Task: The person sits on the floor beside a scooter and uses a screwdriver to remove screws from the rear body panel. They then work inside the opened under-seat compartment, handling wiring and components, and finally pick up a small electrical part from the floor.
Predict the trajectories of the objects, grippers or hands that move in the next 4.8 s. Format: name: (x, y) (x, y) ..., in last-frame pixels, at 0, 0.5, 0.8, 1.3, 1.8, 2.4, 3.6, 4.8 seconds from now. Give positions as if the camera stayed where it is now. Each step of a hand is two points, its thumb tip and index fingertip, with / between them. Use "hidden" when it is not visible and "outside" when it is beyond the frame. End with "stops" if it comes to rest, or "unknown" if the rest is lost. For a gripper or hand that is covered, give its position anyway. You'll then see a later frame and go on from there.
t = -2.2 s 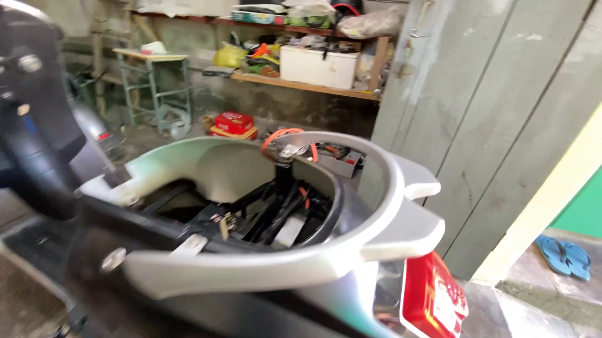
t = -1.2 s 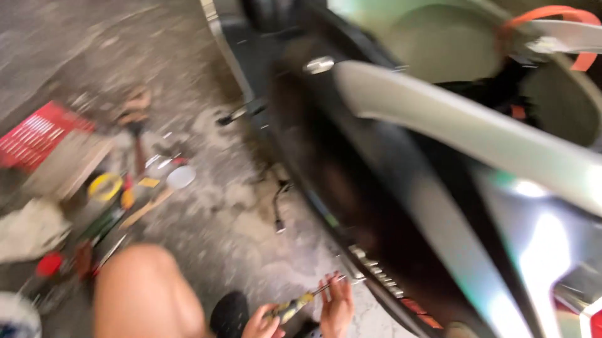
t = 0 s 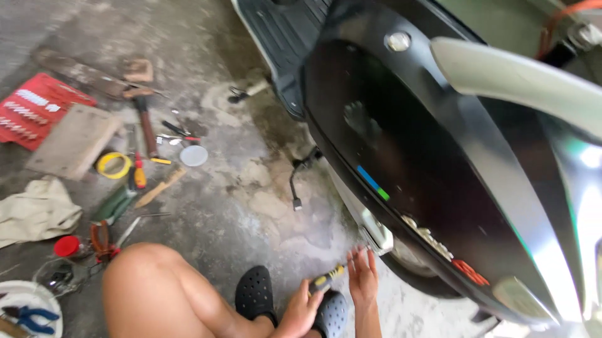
yellow and black screwdriver: (330, 276) (324, 260) (323, 262) (322, 261) (320, 254) (323, 258) (328, 254) (325, 259)
left hand: (321, 292)/(313, 280) (318, 272)/(315, 271) (309, 264)/(317, 278) (308, 275)/(305, 275) (304, 272)/(301, 266) (307, 278)/(303, 274) (314, 274)/(307, 267) (310, 271)/(308, 280)
right hand: (362, 257)/(367, 248) (354, 241)/(359, 233) (352, 240)/(356, 231) (349, 240)/(346, 235) (343, 238)/(340, 234) (347, 240)/(345, 236) (364, 229)/(362, 226) (367, 234)/(360, 228)

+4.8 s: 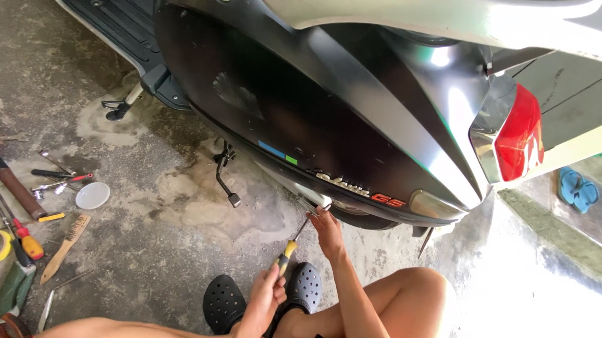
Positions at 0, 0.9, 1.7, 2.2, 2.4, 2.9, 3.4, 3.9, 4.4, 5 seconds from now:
left hand: (278, 268)/(280, 276) (278, 267)/(291, 282) (280, 272)/(278, 272) (278, 267)/(280, 279) (274, 268)/(286, 282) (272, 267)/(284, 279) (277, 266)/(279, 275) (269, 267)/(286, 280) (263, 280)/(274, 283) (275, 284)/(273, 282)
right hand: (321, 210)/(315, 206) (323, 212)/(316, 209) (324, 214)/(317, 210) (323, 215)/(316, 212) (322, 215)/(316, 212) (321, 215)/(315, 213) (321, 214)/(313, 210) (310, 227)/(305, 224) (313, 228)/(307, 225) (321, 223)/(313, 220)

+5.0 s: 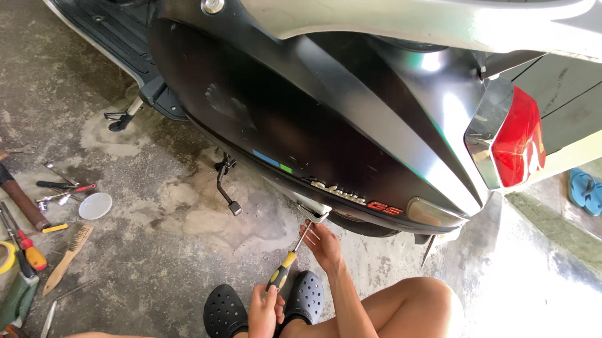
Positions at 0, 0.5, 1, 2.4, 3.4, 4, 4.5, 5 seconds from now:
yellow and black screwdriver: (288, 261) (291, 262) (291, 263) (299, 253) stops
left hand: (275, 288)/(273, 286) (275, 280)/(287, 292) (268, 279)/(282, 292) (294, 279)/(282, 266) (296, 286)/(282, 267) (288, 283)/(281, 270) (292, 279)/(289, 273) (291, 282)/(277, 267)
right hand: (319, 224)/(311, 221) (318, 222)/(309, 220) (319, 223)/(310, 221) (323, 214)/(315, 210) (325, 213)/(321, 209) stops

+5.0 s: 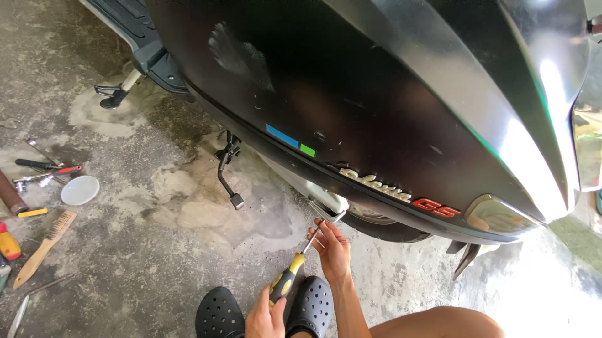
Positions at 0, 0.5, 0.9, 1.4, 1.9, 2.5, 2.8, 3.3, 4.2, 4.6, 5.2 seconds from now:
left hand: (282, 300)/(268, 281) (280, 292)/(274, 282) (282, 295)/(269, 279) (285, 294)/(272, 278) (274, 288)/(287, 295) (289, 299)/(275, 281) (277, 292)/(286, 290) (289, 299)/(275, 285) (283, 295)/(271, 285) (265, 285)/(287, 304) (282, 296)/(273, 288)

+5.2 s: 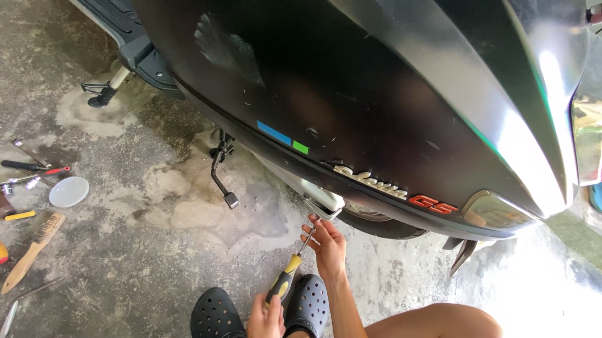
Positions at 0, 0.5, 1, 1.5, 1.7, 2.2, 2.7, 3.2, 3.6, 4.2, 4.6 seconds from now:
yellow and black screwdriver: (292, 266) (290, 263) (294, 267) (290, 265) (291, 266) (289, 267) (289, 271) (293, 273) (294, 275) (297, 280) (296, 286)
left hand: (278, 298)/(269, 290) (279, 295)/(268, 284) (266, 290)/(293, 305) (264, 293)/(277, 295) (259, 289)/(288, 305) (258, 290)/(280, 301) (267, 296)/(274, 307) (280, 303)/(268, 296) (275, 296)/(285, 307) (278, 300)/(293, 313) (272, 300)/(292, 321)
right hand: (319, 223)/(313, 217) (318, 221)/(312, 215) (318, 222)/(312, 217) (318, 225)/(313, 219) (318, 225)/(313, 220) (319, 226)/(314, 221) (319, 229)/(317, 227) (322, 231)/(320, 230) (322, 231)/(317, 227) (323, 234)/(318, 232) (320, 236)/(319, 236)

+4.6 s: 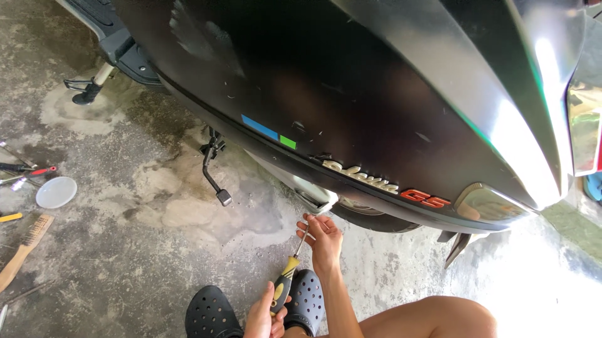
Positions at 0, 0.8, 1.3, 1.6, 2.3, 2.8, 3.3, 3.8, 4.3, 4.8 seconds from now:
yellow and black screwdriver: (291, 268) (291, 266) (281, 272) (276, 266) (275, 284) (257, 292) (216, 307) (160, 314) (147, 320) (179, 319)
small chrome cover plate: (313, 204) (326, 213) (319, 238) (297, 247) (323, 246) (283, 245) (236, 244) (182, 257) (159, 276) (185, 277)
left hand: (268, 283)/(289, 302) (276, 290)/(283, 293) (269, 297)/(269, 285) (262, 293)/(261, 278) (256, 311)/(251, 302) (230, 319)/(239, 319) (190, 336)/(207, 333) (149, 337)/outside (158, 337)/outside outside
right hand: (312, 218)/(311, 218) (342, 215)/(315, 214) (343, 231)/(313, 219) (316, 218)/(303, 215) (329, 226)/(319, 219) (294, 227)/(278, 232) (245, 239)/(234, 236) (193, 242)/(189, 243) (168, 269)/(167, 269) (200, 263)/(202, 261)

